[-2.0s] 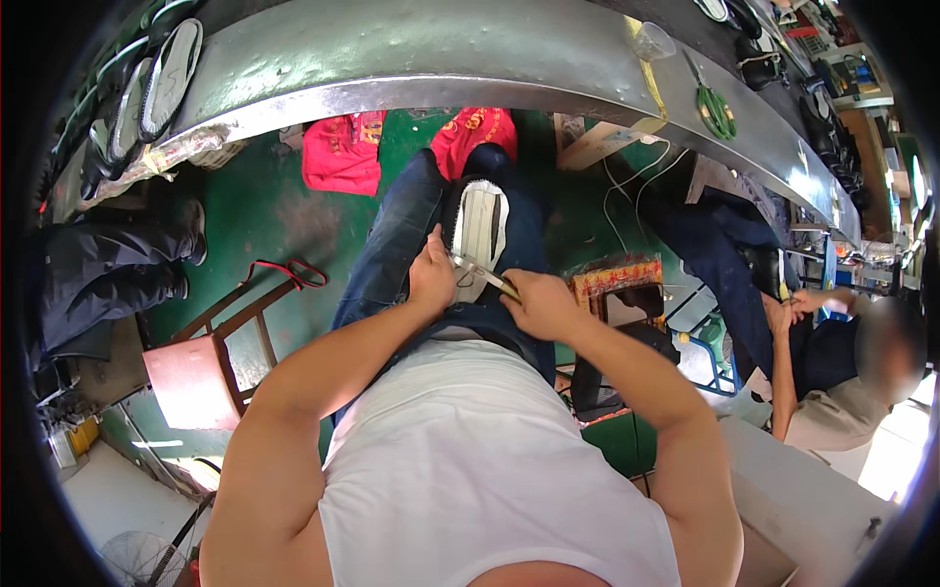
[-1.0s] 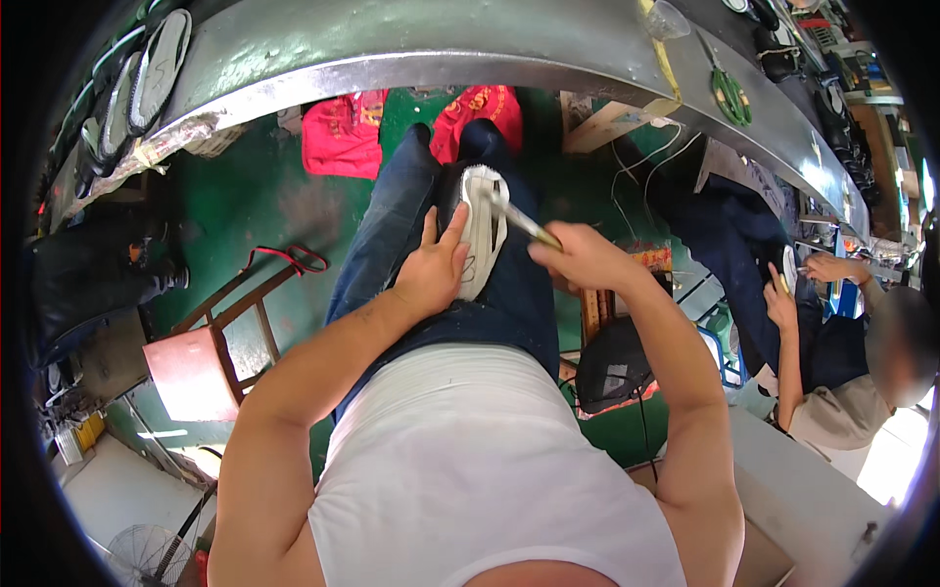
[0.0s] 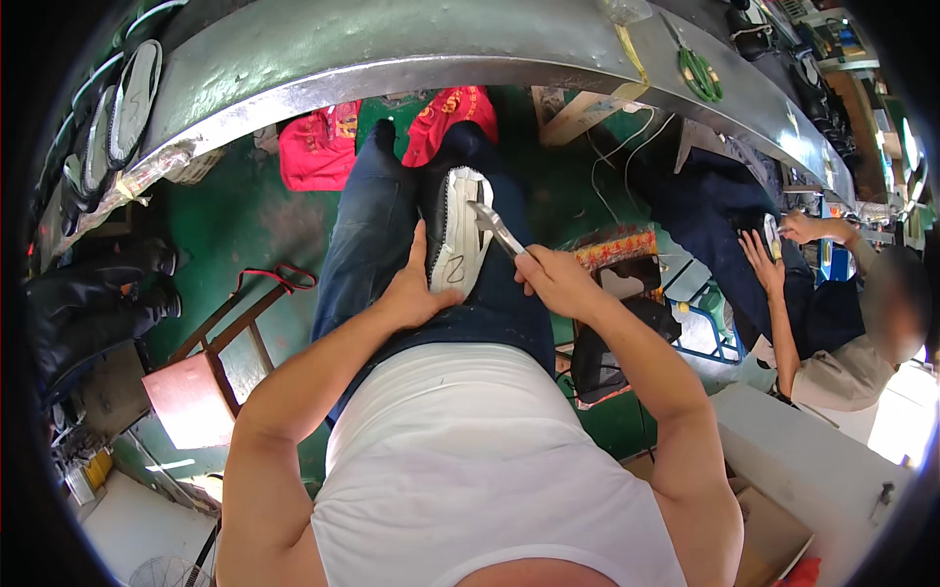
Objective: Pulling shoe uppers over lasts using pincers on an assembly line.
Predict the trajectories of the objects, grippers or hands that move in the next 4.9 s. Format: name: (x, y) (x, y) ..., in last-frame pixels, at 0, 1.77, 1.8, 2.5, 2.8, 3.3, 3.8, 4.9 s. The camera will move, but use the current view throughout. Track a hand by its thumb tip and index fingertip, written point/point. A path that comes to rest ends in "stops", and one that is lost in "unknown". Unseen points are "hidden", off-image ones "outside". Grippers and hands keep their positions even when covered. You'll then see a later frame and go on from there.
metal lasting pincers: (502, 235) (490, 245) (489, 246) (491, 244) (487, 254) (505, 209) (491, 256) (520, 224)
black ankle boot on last, white insole marked 2: (460, 232) (464, 244) (461, 245) (466, 237) (468, 235) (472, 235) (467, 240) outside
left hand: (459, 290)/(423, 232) (430, 231)/(441, 217) (432, 231)/(447, 218) (458, 239)/(438, 197) (453, 240)/(458, 193) (465, 247)/(454, 199) (462, 286)/(440, 217) outside
right hand: (516, 258)/(523, 274) (517, 281)/(532, 275) (514, 282)/(529, 274) (500, 277)/(505, 285) (480, 277)/(481, 288) (508, 215)/(511, 241) (506, 274)/(513, 272) (532, 237)/(510, 257)

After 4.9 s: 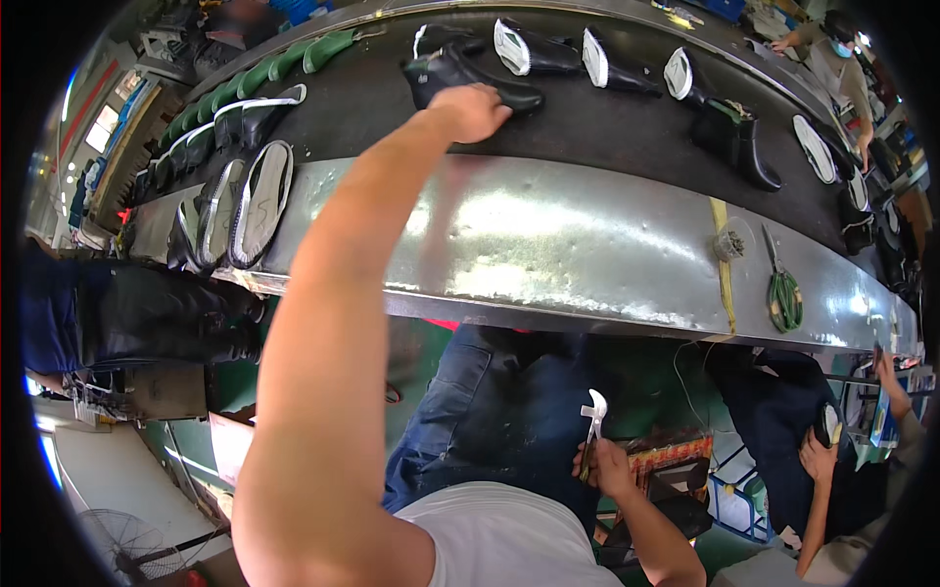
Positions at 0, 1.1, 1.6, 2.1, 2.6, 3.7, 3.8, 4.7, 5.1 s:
metal lasting pincers: (595, 423) (594, 422) (553, 439) (536, 430) (553, 443) (542, 470) (540, 469) (553, 452) (549, 446)
black ankle boot on last, white insole marked 5: (445, 40) (531, 429) (515, 442) (501, 445) (509, 443) (546, 433) (540, 432) (546, 436) (533, 437)
left hand: (504, 115)/(494, 97) (524, 436)/(494, 397) (514, 400)/(521, 361) (499, 407)/(507, 371) (513, 398)/(518, 368) (530, 468)/(509, 409) (529, 467)/(507, 411) (535, 469)/(504, 417) (508, 424)/(527, 412)
right hand: (602, 438)/(580, 448) (581, 451)/(578, 444) (547, 477)/(540, 465) (533, 454)/(541, 448) (552, 480)/(556, 471) (575, 493)/(576, 465) (568, 500)/(568, 481) (590, 485)/(586, 480) (566, 467)/(573, 454)

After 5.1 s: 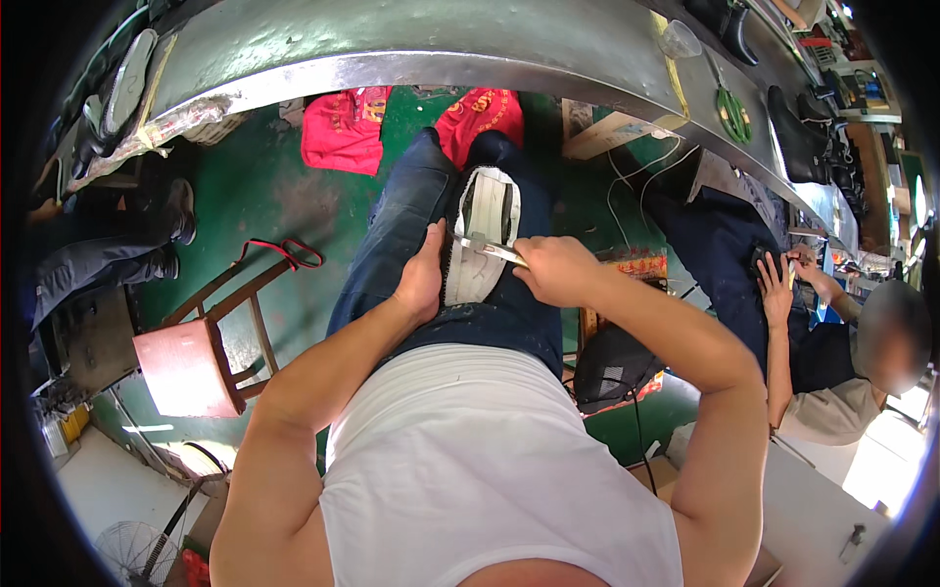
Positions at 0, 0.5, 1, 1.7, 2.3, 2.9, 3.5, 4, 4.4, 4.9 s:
metal lasting pincers: (496, 251) (516, 244) (515, 236) (501, 217) (495, 253) (514, 248) (479, 242) (557, 253) (558, 255) (530, 270)
black ankle boot on last, white insole marked 5: (479, 235) (485, 226) (487, 232) (487, 236) (486, 238) (454, 226) (454, 229) (471, 201) (455, 231) (492, 242)
left hand: (447, 224)/(466, 220) (449, 228)/(439, 210) (472, 255)/(467, 214) (471, 280)/(463, 228) (464, 271)/(437, 234) (418, 261)/(416, 199) (414, 258)/(416, 196) (449, 177)/(437, 145) (513, 154)/(479, 159) (458, 232)/(466, 217)
right hand: (520, 275)/(525, 259) (542, 269)/(545, 249) (534, 261)/(543, 254) (512, 235)/(530, 242) (512, 272)/(524, 277) (518, 281)/(521, 276) (491, 260)/(494, 266) (548, 293)/(543, 275) (547, 294)/(543, 281) (549, 306)/(542, 269)

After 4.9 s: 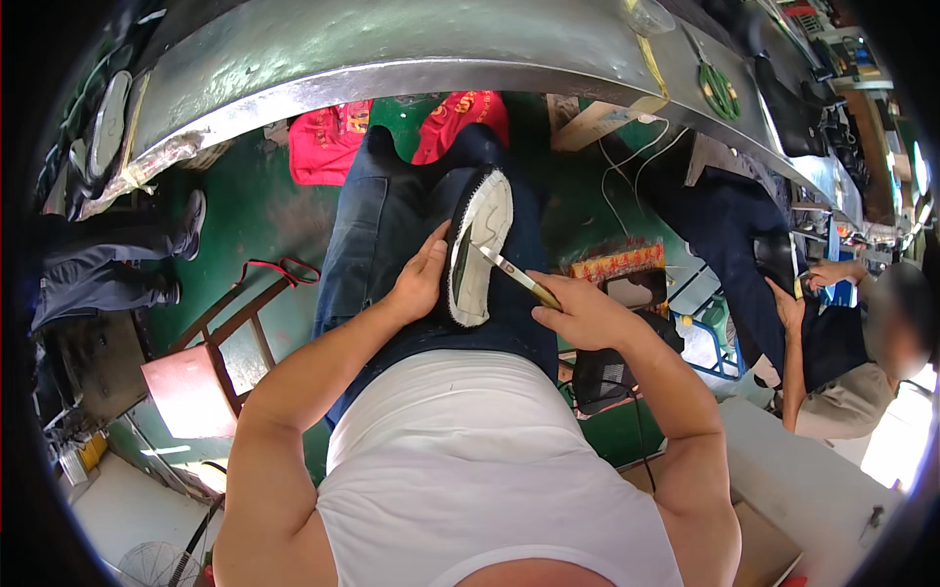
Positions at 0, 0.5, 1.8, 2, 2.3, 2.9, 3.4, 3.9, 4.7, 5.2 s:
metal lasting pincers: (515, 273) (508, 242) (496, 236) (499, 234) (499, 243) (498, 196) (489, 233) (491, 264) (516, 246) (515, 213)
black ankle boot on last, white insole marked 5: (477, 247) (482, 243) (471, 237) (469, 236) (472, 236) (470, 237) (472, 236) (473, 235) outside outside
left hand: (440, 240)/(450, 224) (446, 243)/(447, 221) (461, 239)/(440, 198) (459, 242)/(443, 195) (459, 241)/(466, 198) (465, 241)/(449, 190) (471, 247)/(431, 202) (465, 286)/(443, 220) outside outside
right hand: (537, 309)/(529, 271) (548, 279)/(555, 270) (498, 266)/(508, 271) (492, 259)/(500, 274) (496, 268)/(495, 285) (505, 209)/(518, 235) (499, 256)/(514, 257) (503, 285)/(518, 285) (524, 254)/(507, 270) (524, 217)/(505, 240)

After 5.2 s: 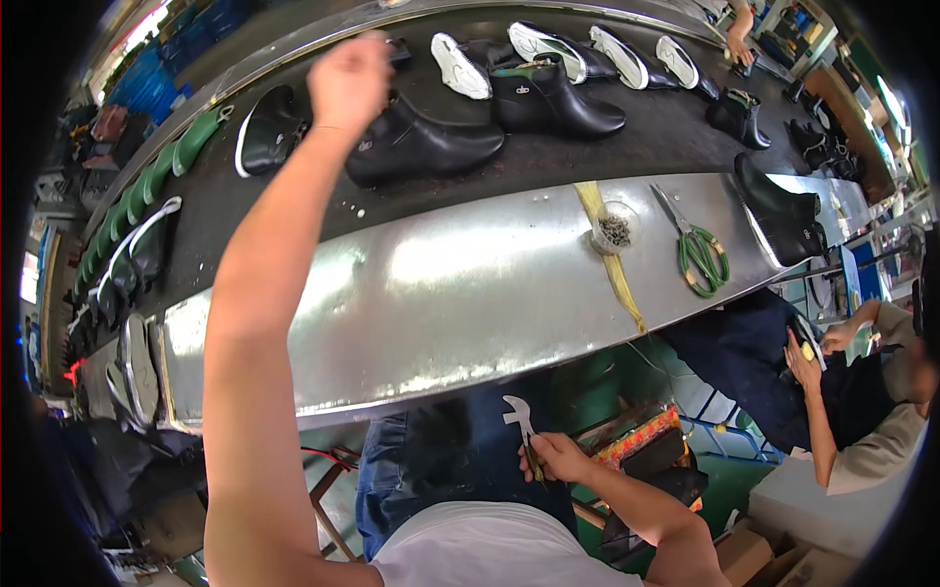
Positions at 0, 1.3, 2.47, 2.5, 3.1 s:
metal lasting pincers: (524, 430) (535, 450) (494, 475) (492, 471) (509, 452)
black ankle boot on last, white insole marked 5: (394, 53) (388, 472) (462, 493) (462, 491) (469, 479)
left hand: (379, 40)/(391, 54) (408, 532)/(386, 465) (446, 462)/(442, 430) (446, 460)/(442, 429) (462, 443)/(459, 415)
right hand: (533, 437)/(520, 453) (542, 456)/(527, 473) (504, 504)/(507, 500) (503, 498)/(510, 494) (511, 496)/(520, 496)

